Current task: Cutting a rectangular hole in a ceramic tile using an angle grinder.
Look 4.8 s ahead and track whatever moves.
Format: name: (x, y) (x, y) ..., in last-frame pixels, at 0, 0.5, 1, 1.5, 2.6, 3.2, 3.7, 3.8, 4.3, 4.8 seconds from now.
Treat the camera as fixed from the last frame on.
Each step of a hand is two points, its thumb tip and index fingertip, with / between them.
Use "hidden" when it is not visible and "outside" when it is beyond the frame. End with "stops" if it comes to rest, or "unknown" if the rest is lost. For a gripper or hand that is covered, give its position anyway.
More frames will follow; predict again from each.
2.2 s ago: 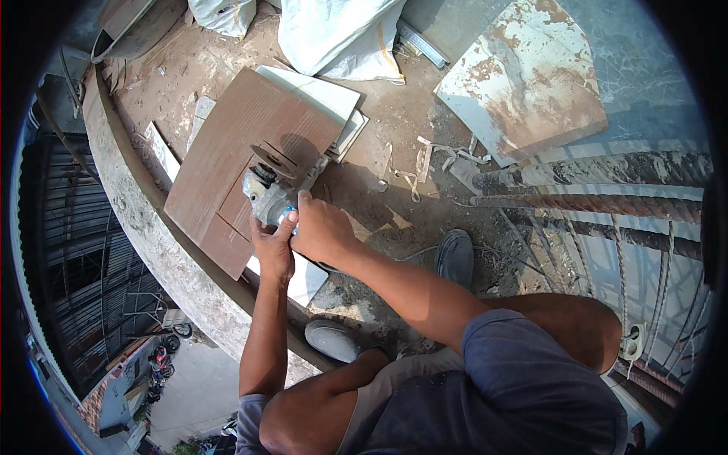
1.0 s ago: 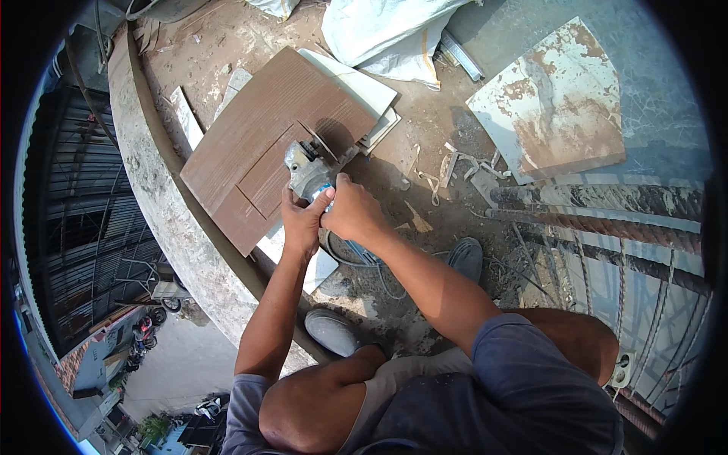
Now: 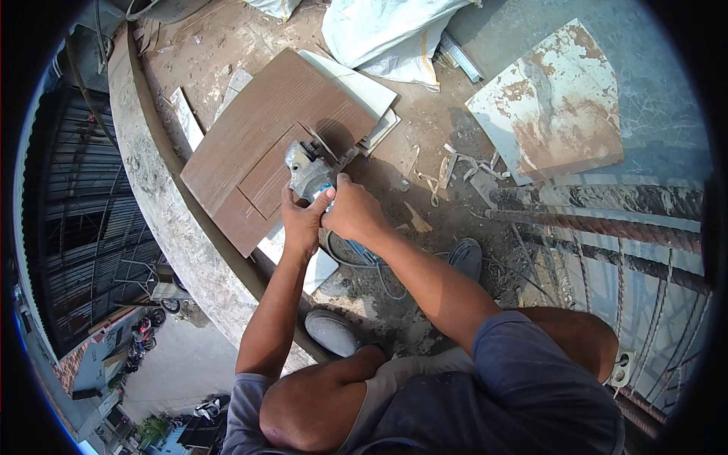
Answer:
blue angle grinder: (323, 193) (357, 167) (358, 165) (297, 163) (274, 154) stops
marble-pattern tile with brown back and rectangular cut: (272, 143) (271, 146) (286, 149) (297, 146) stops
left hand: (327, 188)/(308, 175) (202, 169)/(188, 176) (298, 233)/(305, 232) (253, 175)/(244, 173) unknown
right hand: (329, 214)/(343, 190) (343, 190)/(362, 162) (347, 187)/(364, 161) (294, 185)/(313, 152) (269, 174)/(287, 148) stops

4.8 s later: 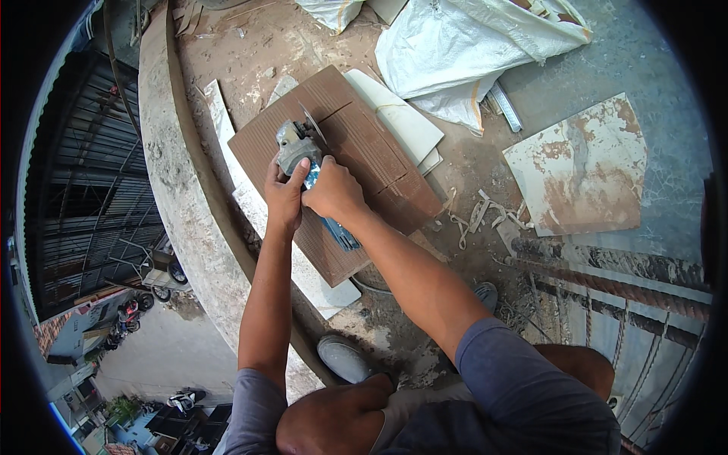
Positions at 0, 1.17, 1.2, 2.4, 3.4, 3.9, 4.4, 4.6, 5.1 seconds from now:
blue angle grinder: (313, 174) (313, 174) (313, 174) (362, 247) stops
right hand: (307, 195)/(328, 171) (308, 195)/(327, 170) (308, 196)/(327, 171) (355, 256)/(374, 236) (354, 259)/(373, 236) stops

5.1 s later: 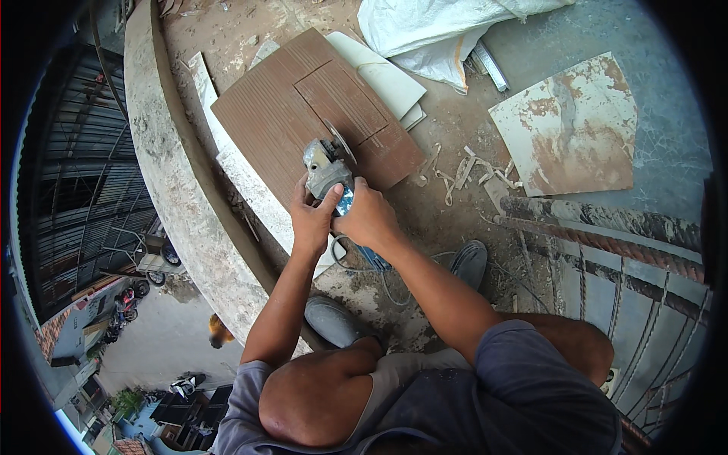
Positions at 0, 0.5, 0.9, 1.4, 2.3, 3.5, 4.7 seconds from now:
blue angle grinder: (344, 200) (344, 199) (354, 188) (377, 168) (377, 165) (378, 165) (337, 107)
left hand: (337, 184)/(321, 170) (338, 185)/(318, 169) (339, 177)/(322, 165) (276, 180)/(274, 185) (278, 183)/(274, 182) stops
right hand: (336, 219)/(358, 192) (337, 217)/(358, 190) (346, 210)/(369, 180) (372, 190)/(397, 155) (374, 189)/(394, 159) (376, 190)/(395, 162) (338, 132)/(354, 108)

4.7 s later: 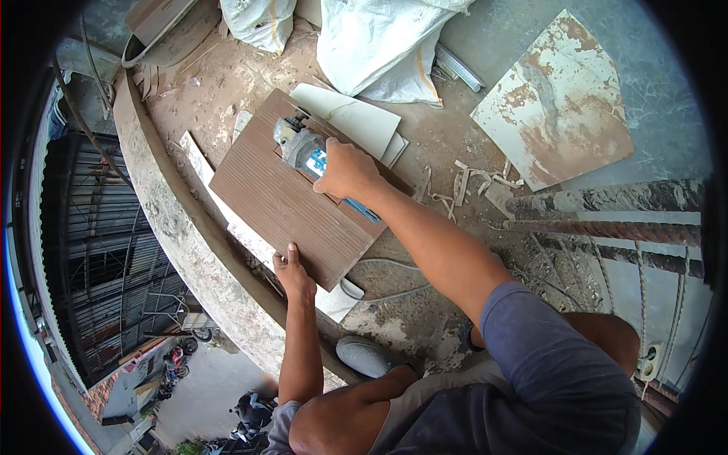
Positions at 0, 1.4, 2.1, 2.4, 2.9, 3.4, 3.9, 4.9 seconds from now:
blue angle grinder: (318, 163) (305, 154) (306, 153) (308, 158) (309, 156) (310, 157) (336, 158) (426, 162)
left hand: (290, 244)/(287, 243) (293, 247)/(289, 245) (293, 245)/(289, 245) (291, 247)/(288, 246) (292, 246)/(288, 245) (291, 247)/(287, 245) (304, 240)/(272, 242) (313, 232)/(286, 241)
right hand: (325, 186)/(335, 158) (310, 175)/(323, 148) (311, 176)/(324, 149) (314, 180)/(325, 154) (316, 177)/(327, 153) (316, 179)/(328, 154) (332, 186)/(344, 156) (411, 183)/(430, 159)

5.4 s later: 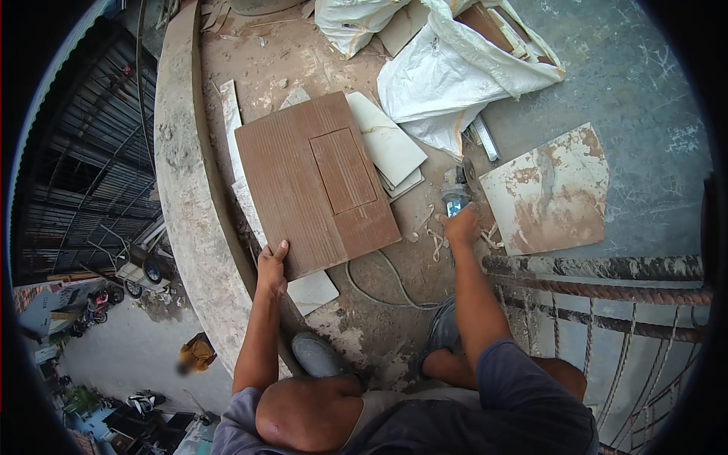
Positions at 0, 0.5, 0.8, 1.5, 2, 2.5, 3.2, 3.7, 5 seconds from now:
marble-pattern tile with brown back and rectangular cut: (313, 184) (301, 204) (299, 206) (302, 209) (301, 211) (299, 212) (282, 100) (324, 189) (319, 205)
left hand: (285, 239)/(284, 237) (273, 264)/(272, 258) (269, 264)/(269, 255) (266, 266)/(269, 255) (270, 271)/(271, 259) (262, 265)/(266, 253) (108, 136)/(152, 151) (266, 220)/(272, 212) (275, 227)/(280, 226)
right hand: (441, 218)/(469, 209) (438, 220)/(468, 210) (437, 221)/(466, 212) (445, 220)/(468, 219) (311, 177)/(329, 192) (332, 234)/(335, 193) (337, 37)/(373, 21) (323, 59)/(322, 30) (320, 141)/(338, 154)

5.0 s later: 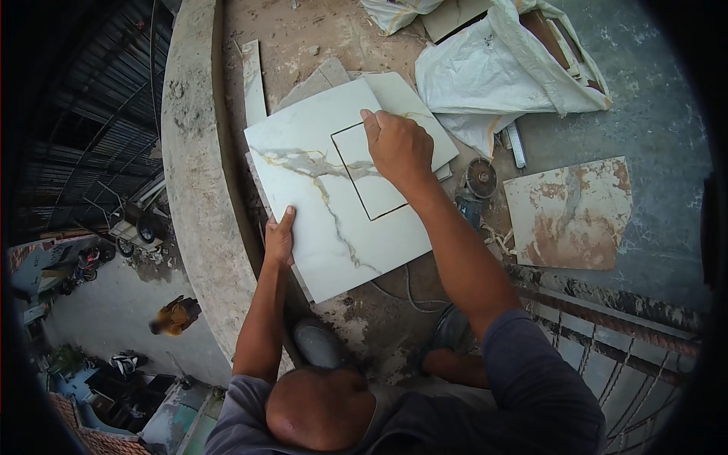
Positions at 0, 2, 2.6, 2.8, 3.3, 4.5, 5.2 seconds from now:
blue angle grinder: (470, 207) (441, 222) (432, 217) (426, 217) (457, 213) (463, 211) (462, 209)
marble-pattern tile with brown back and rectangular cut: (341, 185) (341, 188) (341, 188) (341, 188) (349, 183) (328, 97) (333, 107)
left hand: (292, 204)/(297, 203) (441, 291)/(440, 257) (431, 285)/(436, 251) (431, 283)/(432, 252) (277, 143)/(273, 160) (233, 70)/(235, 68) (238, 85)/(244, 86)
right hand: (361, 120)/(377, 137) (477, 215)/(441, 192) (458, 190)/(436, 187) (417, 203)/(423, 188) (444, 210)/(447, 196) (444, 219)/(449, 177) (441, 212)/(448, 172)

